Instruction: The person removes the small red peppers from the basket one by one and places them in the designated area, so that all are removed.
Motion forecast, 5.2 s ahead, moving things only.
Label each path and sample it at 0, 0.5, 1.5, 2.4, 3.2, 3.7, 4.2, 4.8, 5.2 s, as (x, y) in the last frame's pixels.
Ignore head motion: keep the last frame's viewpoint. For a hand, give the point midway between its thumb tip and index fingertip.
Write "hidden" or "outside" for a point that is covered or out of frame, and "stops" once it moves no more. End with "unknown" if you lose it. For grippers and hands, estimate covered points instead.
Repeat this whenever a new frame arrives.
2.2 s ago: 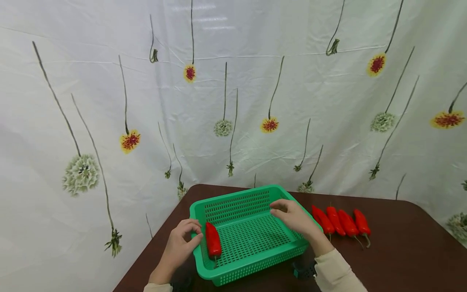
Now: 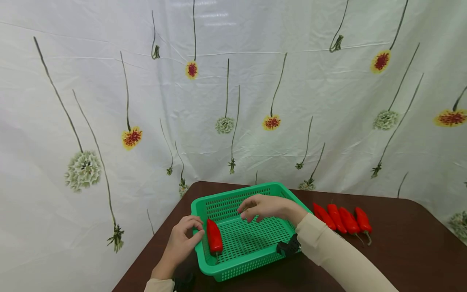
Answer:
right hand: (231, 214) (218, 210) (210, 216) (207, 226) (205, 231) (202, 233) (201, 235) (200, 234) (201, 231)

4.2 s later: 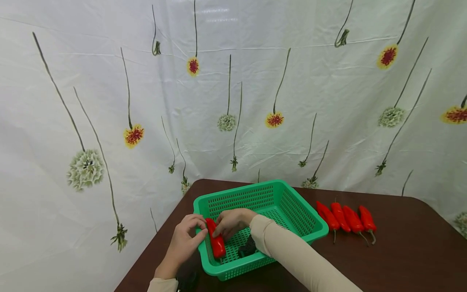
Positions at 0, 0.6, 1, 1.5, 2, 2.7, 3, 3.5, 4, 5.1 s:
small red pepper: (216, 238) (216, 239) (217, 236) (217, 226) (218, 213) (221, 206) (227, 202) (235, 200) (243, 202) (268, 202)
right hand: (203, 234) (203, 232) (204, 229) (204, 220) (205, 207) (208, 199) (214, 194) (222, 191) (229, 192) (257, 193)

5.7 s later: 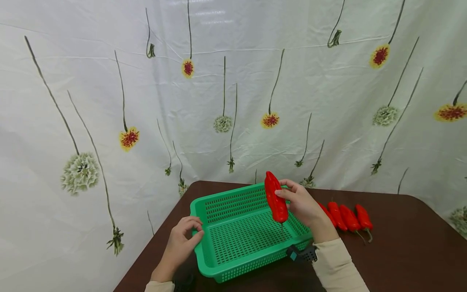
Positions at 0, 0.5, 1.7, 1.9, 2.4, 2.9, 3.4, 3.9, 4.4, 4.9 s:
small red pepper: (276, 198) (284, 194) (306, 187) (311, 187) (321, 185) (331, 187) (343, 189) (352, 192) (361, 197) (371, 203)
right hand: (265, 188) (273, 185) (298, 177) (302, 176) (312, 175) (322, 176) (335, 180) (343, 184) (353, 189) (362, 194)

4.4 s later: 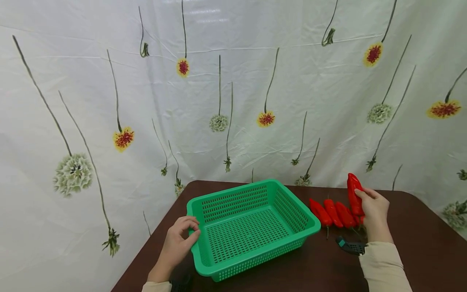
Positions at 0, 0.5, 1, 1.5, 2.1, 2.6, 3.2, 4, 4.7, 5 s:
small red pepper: (356, 195) (366, 200) (370, 208) (376, 211) (378, 215) (377, 216) (375, 217) stops
right hand: (348, 186) (357, 191) (361, 197) (370, 201) (372, 208) (370, 210) (370, 212) stops

